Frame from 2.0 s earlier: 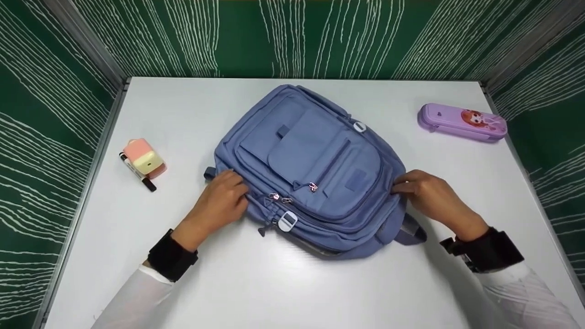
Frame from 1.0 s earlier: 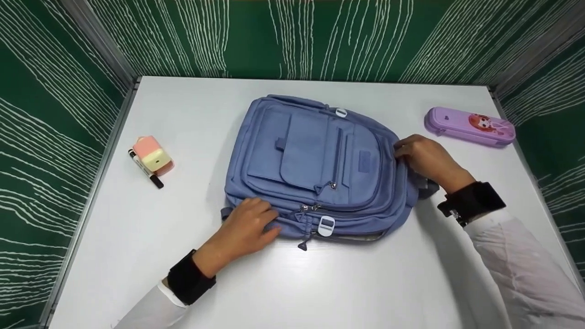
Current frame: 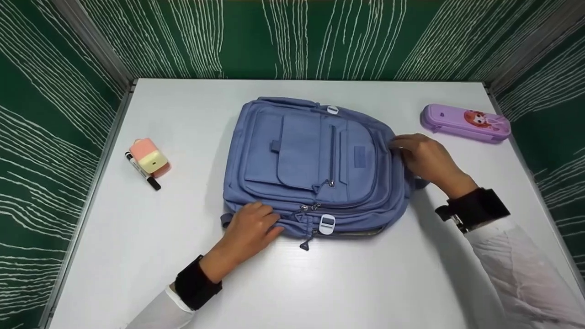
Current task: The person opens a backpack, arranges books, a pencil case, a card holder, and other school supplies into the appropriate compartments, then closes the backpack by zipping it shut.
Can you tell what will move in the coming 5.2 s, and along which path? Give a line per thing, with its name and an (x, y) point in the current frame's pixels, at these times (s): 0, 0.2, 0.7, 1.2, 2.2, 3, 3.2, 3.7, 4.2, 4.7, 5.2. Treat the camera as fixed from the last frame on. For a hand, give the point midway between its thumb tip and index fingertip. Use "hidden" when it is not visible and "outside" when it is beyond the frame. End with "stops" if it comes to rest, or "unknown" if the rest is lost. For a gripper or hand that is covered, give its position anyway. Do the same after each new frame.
blue backpack: (314, 167) (315, 167) (317, 167) (317, 167) (317, 167) (317, 167) (317, 167) (317, 167) (313, 165) (303, 157) (302, 155)
left hand: (293, 221) (293, 219) (299, 220) (299, 220) (299, 220) (298, 220) (299, 221) (295, 221) (284, 215) (261, 200) (289, 205)
right hand: (407, 147) (410, 154) (367, 215) (329, 250) (326, 250) (344, 236) (349, 233) (361, 236) (383, 232) (405, 220) (395, 228)

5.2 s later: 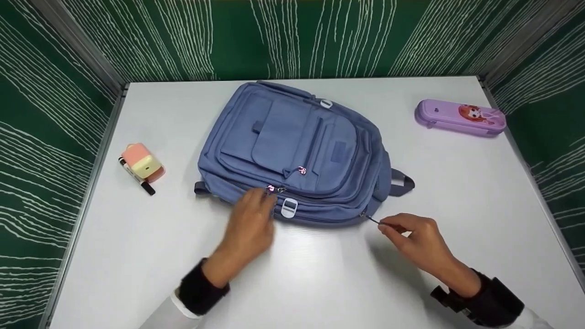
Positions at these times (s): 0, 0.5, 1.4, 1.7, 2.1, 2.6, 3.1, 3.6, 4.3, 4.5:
blue backpack: (295, 155) (294, 156) (293, 164) (292, 166) (290, 169) stops
left hand: (284, 206) (336, 223) (320, 236) (307, 237) (289, 236) (268, 229) (246, 213) (259, 216) (310, 228) (305, 232)
right hand: (391, 226) (374, 239) (374, 253) (378, 247) (383, 243) (389, 236) (394, 230) (388, 234) (382, 248) (387, 245)

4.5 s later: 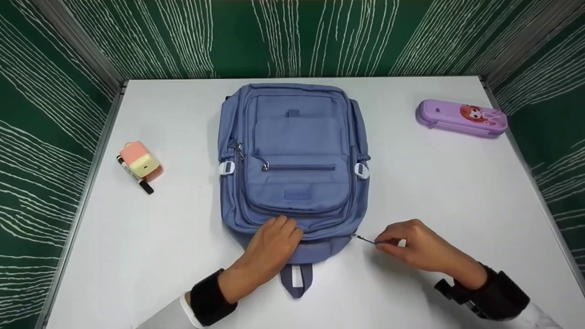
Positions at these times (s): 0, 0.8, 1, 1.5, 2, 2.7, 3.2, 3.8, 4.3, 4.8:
blue backpack: (294, 170) (295, 171) (295, 170) (295, 171) (295, 171) (296, 172) (303, 175) (306, 177) stops
left hand: (305, 232) (301, 235) (301, 236) (302, 237) (302, 238) (307, 238) (329, 240) (301, 199) (244, 156) (243, 169)
right hand: (388, 246) (397, 197) (393, 184) (390, 163) (387, 164) (389, 175) (339, 232) (350, 236) (356, 237) (368, 232)

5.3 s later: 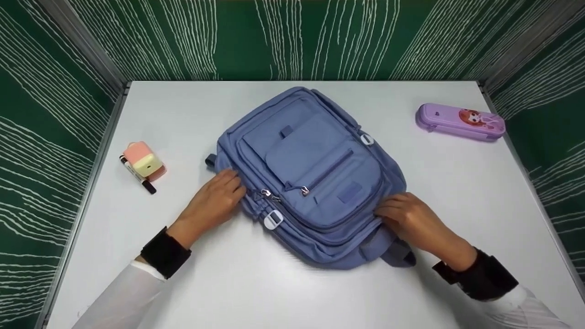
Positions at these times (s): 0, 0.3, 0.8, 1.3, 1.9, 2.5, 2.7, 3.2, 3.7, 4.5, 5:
left hand: (250, 192) (257, 205) (270, 217) (280, 222) (299, 222) (301, 230) (302, 231) (305, 232) (306, 231) (302, 229) (293, 227)
right hand: (391, 214) (398, 199) (402, 181) (407, 181) (351, 211) (310, 222) (311, 223) (327, 228) (330, 223) (375, 206) (391, 203)

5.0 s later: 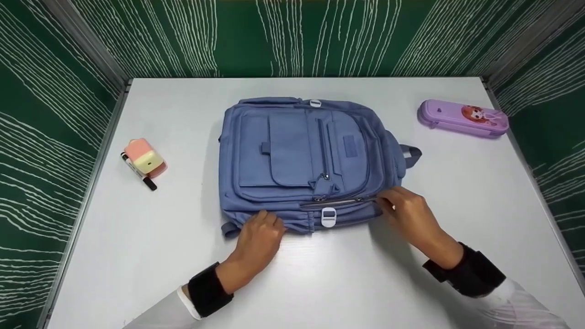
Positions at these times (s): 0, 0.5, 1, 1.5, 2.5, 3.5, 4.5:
left hand: (292, 224) (271, 217) (259, 206) (243, 179) (330, 240) (289, 241) (249, 218)
right hand: (392, 200) (398, 200) (394, 209) (369, 228) (343, 244) (372, 228) (389, 228)

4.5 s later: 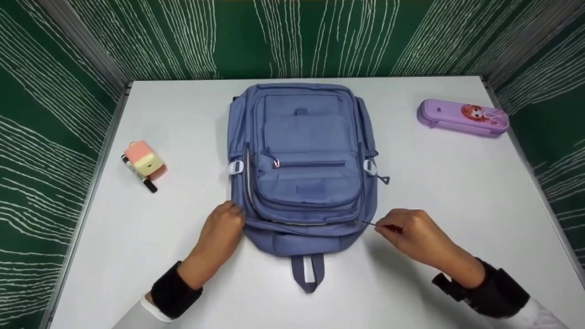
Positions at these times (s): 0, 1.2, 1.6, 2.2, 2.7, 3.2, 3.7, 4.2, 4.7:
left hand: (249, 219) (309, 226) (308, 228) (309, 230) (309, 229) (312, 216) (318, 176) (321, 154) (320, 146)
right hand: (389, 228) (387, 224) (392, 196) (387, 153) (385, 136) (404, 139) (450, 120) (464, 114) (475, 124)

